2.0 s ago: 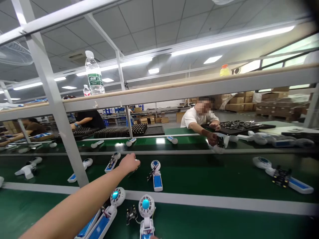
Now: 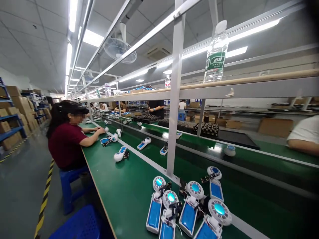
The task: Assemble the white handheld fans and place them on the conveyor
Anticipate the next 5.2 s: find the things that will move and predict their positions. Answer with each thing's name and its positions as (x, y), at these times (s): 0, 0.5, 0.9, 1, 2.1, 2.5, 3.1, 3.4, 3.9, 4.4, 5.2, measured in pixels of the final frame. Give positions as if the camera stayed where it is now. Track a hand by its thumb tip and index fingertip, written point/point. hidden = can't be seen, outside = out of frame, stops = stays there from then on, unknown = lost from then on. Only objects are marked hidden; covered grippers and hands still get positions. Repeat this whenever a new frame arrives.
white handheld fan with blue battery: outside outside outside outside (277, 206) (228, 167) stops

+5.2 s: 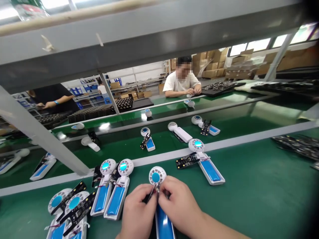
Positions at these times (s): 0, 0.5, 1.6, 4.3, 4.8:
white handheld fan with blue battery: (160, 199) (162, 186) (165, 181) (99, 144) (99, 144)
white handheld fan with blue battery: (205, 125) (205, 125) (205, 125) (141, 140) (154, 150)
left hand: (155, 192)/(160, 189) (155, 196)/(162, 187) (156, 196)/(164, 188) (143, 139)/(139, 137) (159, 157)/(152, 151)

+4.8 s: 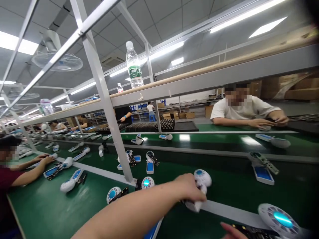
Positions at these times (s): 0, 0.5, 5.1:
white handheld fan with blue battery: (200, 189) outside hidden
left hand: (204, 200)/(195, 187) outside/(207, 234) (189, 182)/(184, 176)

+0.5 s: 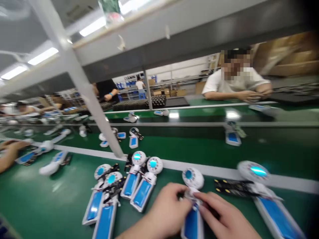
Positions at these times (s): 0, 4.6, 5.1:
white handheld fan with blue battery: hidden (176, 143) (183, 166)
left hand: (192, 201)/(194, 194) (178, 153)/(174, 148) unknown

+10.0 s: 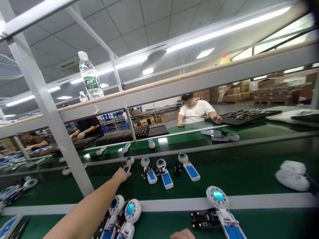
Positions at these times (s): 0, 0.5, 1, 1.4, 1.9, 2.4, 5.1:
white handheld fan with blue battery: (127, 166) (136, 187) outside outside outside outside (138, 176)
left hand: (131, 170)/(129, 168) (126, 191)/(128, 191) outside outside/(168, 225) outside outside outside

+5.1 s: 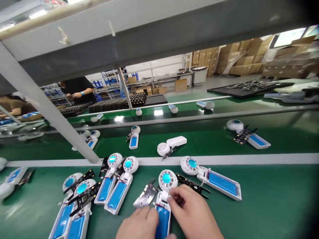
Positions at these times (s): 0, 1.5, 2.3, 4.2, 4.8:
white handheld fan with blue battery: (163, 200) (167, 194) (167, 198) (156, 140) (156, 140)
white handheld fan with blue battery: (248, 135) (248, 135) (248, 135) (153, 199) (161, 207)
left hand: (167, 231)/(157, 228) (159, 200)/(162, 194) (157, 205)/(170, 199) (170, 158)/(160, 157) outside/(145, 185)
right hand: (172, 197)/(168, 200) (168, 203)/(166, 206) (170, 204)/(168, 211) unknown

